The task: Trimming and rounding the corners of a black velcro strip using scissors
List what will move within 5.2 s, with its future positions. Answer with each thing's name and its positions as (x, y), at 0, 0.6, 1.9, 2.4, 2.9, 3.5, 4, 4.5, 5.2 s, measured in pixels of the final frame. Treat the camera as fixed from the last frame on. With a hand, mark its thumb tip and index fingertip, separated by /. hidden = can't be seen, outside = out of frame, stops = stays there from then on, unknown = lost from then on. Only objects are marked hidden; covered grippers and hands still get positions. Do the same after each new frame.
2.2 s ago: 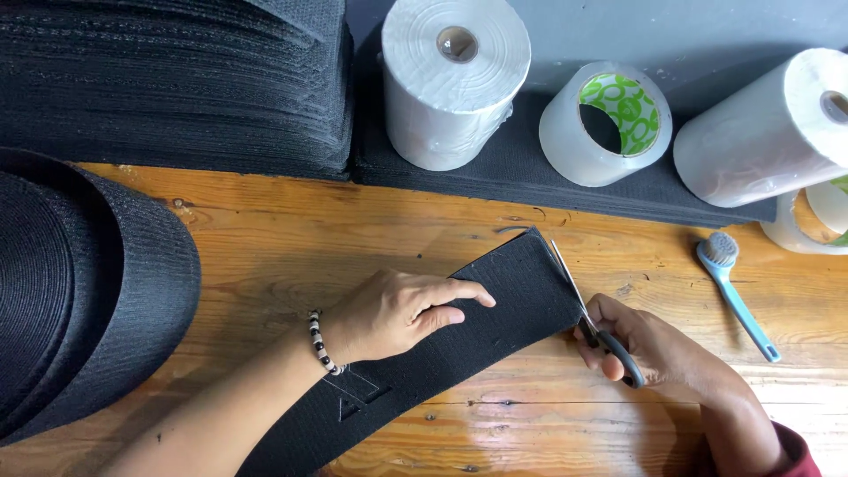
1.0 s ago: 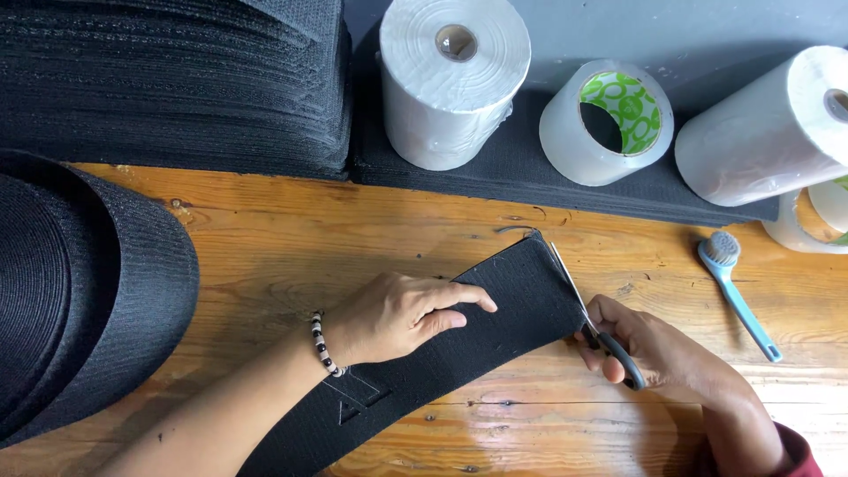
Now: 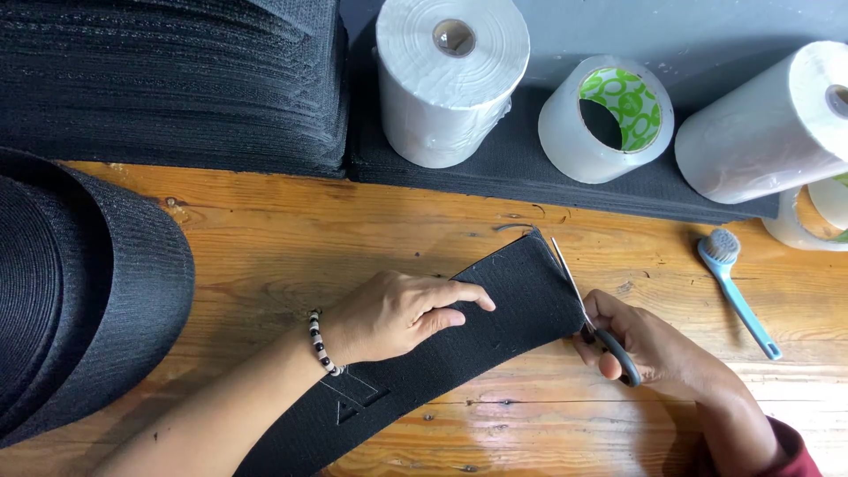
dark-handled scissors: (591, 326) (590, 322) (587, 328) (584, 327) (584, 327) (598, 339) (600, 341) (591, 330) (588, 325)
left hand: (461, 319)/(488, 305) (461, 317)/(487, 305) (468, 318)/(490, 310) (469, 320)/(493, 309) (471, 322)/(494, 309) (472, 327)/(496, 318) (473, 330)/(497, 320) (469, 326)/(496, 317) (469, 324)/(496, 313)
right hand: (608, 362)/(591, 343) (595, 360)/(589, 338) (579, 357)/(584, 344) (576, 360)/(586, 347) (580, 363)/(584, 346) (622, 381)/(585, 352) (623, 386)/(586, 353) (604, 374)/(594, 350) (599, 364)/(588, 347)

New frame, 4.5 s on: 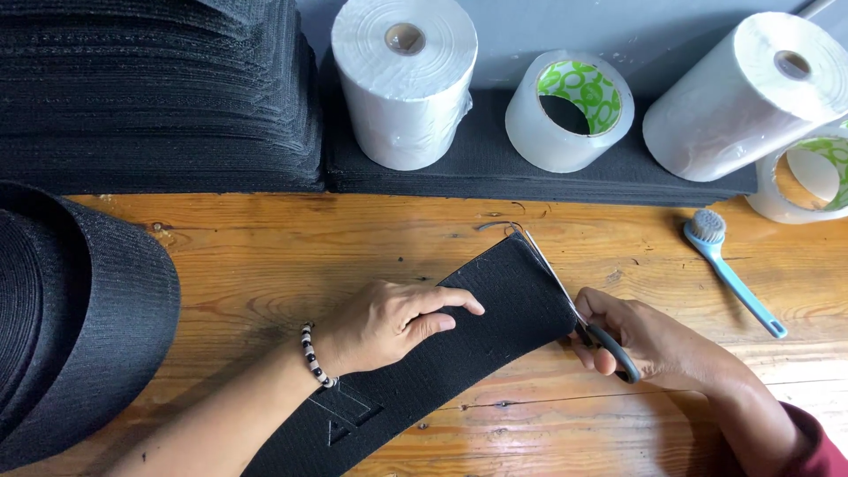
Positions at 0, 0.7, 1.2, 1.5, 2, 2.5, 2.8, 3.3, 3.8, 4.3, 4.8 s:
right hand: (596, 360)/(589, 342) (590, 352)/(583, 340) (571, 348)/(583, 343) (574, 352)/(582, 345) (594, 357)/(583, 344) (566, 351)/(589, 340) (595, 360)/(587, 341) (597, 369)/(573, 352) (619, 361)/(581, 358) (610, 360)/(581, 353) (575, 360)/(583, 353)

